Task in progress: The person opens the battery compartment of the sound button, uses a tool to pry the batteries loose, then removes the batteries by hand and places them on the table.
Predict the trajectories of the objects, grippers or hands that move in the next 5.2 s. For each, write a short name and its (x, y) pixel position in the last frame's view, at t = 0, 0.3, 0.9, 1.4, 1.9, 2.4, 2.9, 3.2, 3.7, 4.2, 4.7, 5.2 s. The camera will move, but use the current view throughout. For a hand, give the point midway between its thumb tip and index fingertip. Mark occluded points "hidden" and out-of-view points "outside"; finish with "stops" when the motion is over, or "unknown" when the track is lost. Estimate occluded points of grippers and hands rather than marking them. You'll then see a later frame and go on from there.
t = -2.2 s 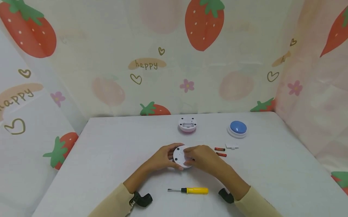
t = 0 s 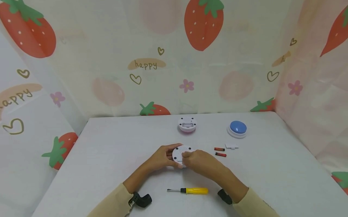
white battery cover: (182, 159) (181, 159) (181, 160) (181, 158) (181, 158) (181, 158) (196, 154) (211, 151) (229, 151) (234, 154) stops
right hand: (183, 160) (181, 158) (183, 156) (184, 157) (184, 157) (186, 157) (196, 153) (209, 150) (227, 150) (233, 152) (233, 153) (232, 154)

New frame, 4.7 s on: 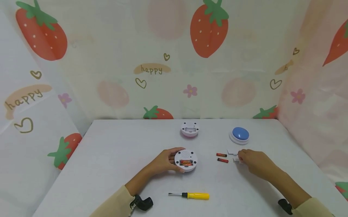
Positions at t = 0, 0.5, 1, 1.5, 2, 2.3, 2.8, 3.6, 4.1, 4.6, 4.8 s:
yellow-handled screwdriver: (190, 195) (190, 195) (190, 195) (190, 195) (190, 195) (190, 195) (189, 193) (195, 166) (204, 157) (207, 154) (207, 153)
right hand: (235, 158) (234, 159) (229, 159) (206, 168) (191, 182) (187, 186) (189, 188) (193, 166) (201, 157) (204, 153) (204, 152)

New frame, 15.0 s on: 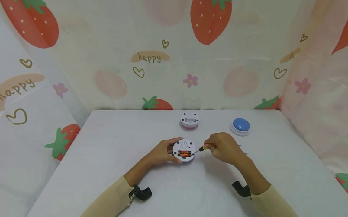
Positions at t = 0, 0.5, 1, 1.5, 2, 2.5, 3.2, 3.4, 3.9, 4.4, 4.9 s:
yellow-handled screwdriver: (205, 148) (206, 148) (206, 148) (207, 147) (198, 154) (186, 169) (187, 178) stops
right hand: (201, 144) (201, 144) (201, 144) (202, 144) (194, 151) (182, 165) (186, 176) (187, 177) (185, 178) (185, 178) (188, 171)

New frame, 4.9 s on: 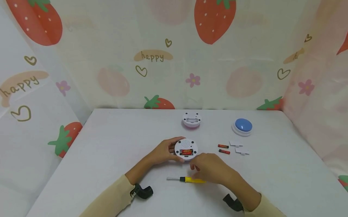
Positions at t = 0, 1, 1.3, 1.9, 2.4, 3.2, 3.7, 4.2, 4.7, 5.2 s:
red and black battery: (186, 151) (186, 151) (187, 151) (187, 151) (188, 151) (209, 139) (219, 136) (221, 139) (221, 141) (222, 143)
right hand: (189, 171) (189, 148) (189, 149) (188, 149) (190, 148) (210, 138) (220, 136) (220, 137) (220, 140) (221, 141)

